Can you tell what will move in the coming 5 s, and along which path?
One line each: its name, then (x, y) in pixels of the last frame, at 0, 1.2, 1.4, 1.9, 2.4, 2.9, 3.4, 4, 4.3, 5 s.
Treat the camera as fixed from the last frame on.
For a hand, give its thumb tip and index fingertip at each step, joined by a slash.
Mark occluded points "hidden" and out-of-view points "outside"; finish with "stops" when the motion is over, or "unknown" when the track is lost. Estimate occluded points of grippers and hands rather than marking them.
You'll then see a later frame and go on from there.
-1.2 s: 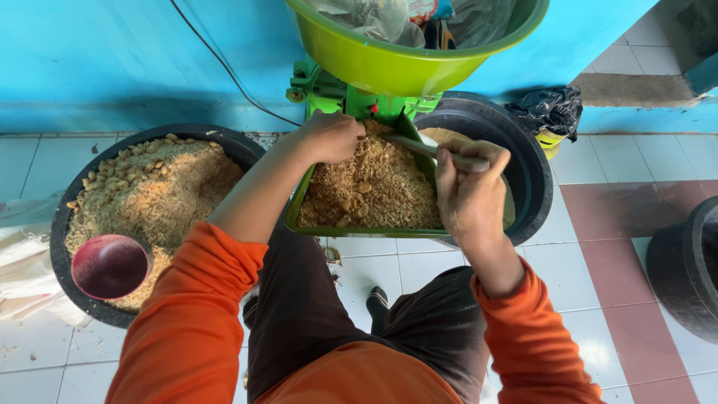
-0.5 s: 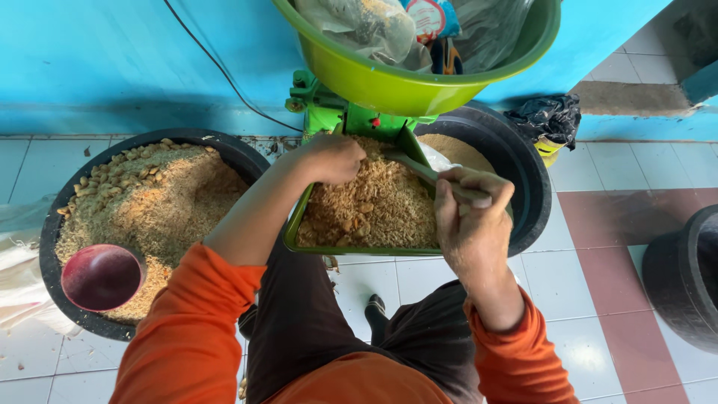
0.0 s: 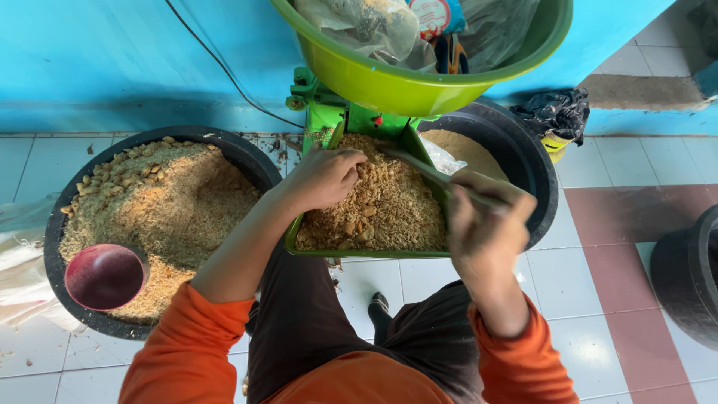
wooden spatula: (440, 178) (421, 183) (413, 178) (456, 169) (429, 178) (410, 184) (438, 184) (408, 182) (417, 182) (404, 185)
left hand: (353, 171)/(363, 157) (355, 188)/(358, 174) (354, 187)/(356, 177) (352, 187)/(356, 177) (353, 187)/(357, 177) (352, 187)/(356, 177) (354, 187)/(357, 178) (353, 190)/(356, 181) (352, 189)/(355, 179) (319, 175)/(328, 162)
right hand: (454, 190)/(484, 188) (441, 199)/(468, 199) (432, 203)/(460, 201) (480, 177)/(515, 176) (448, 197)/(475, 197) (417, 217)/(439, 210) (462, 209)/(497, 204) (427, 214)/(452, 209) (428, 214)/(453, 211) (396, 226)/(424, 215)

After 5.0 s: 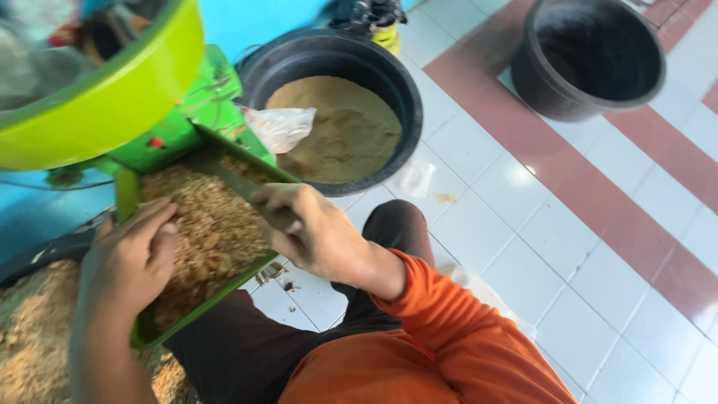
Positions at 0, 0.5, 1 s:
wooden spatula: (243, 187) (247, 221) (255, 213)
left hand: (171, 227)/(172, 207) (153, 237)/(141, 212) unknown
right hand: (270, 228)/(283, 203) (270, 275)/(289, 258) (301, 295)/(305, 237)

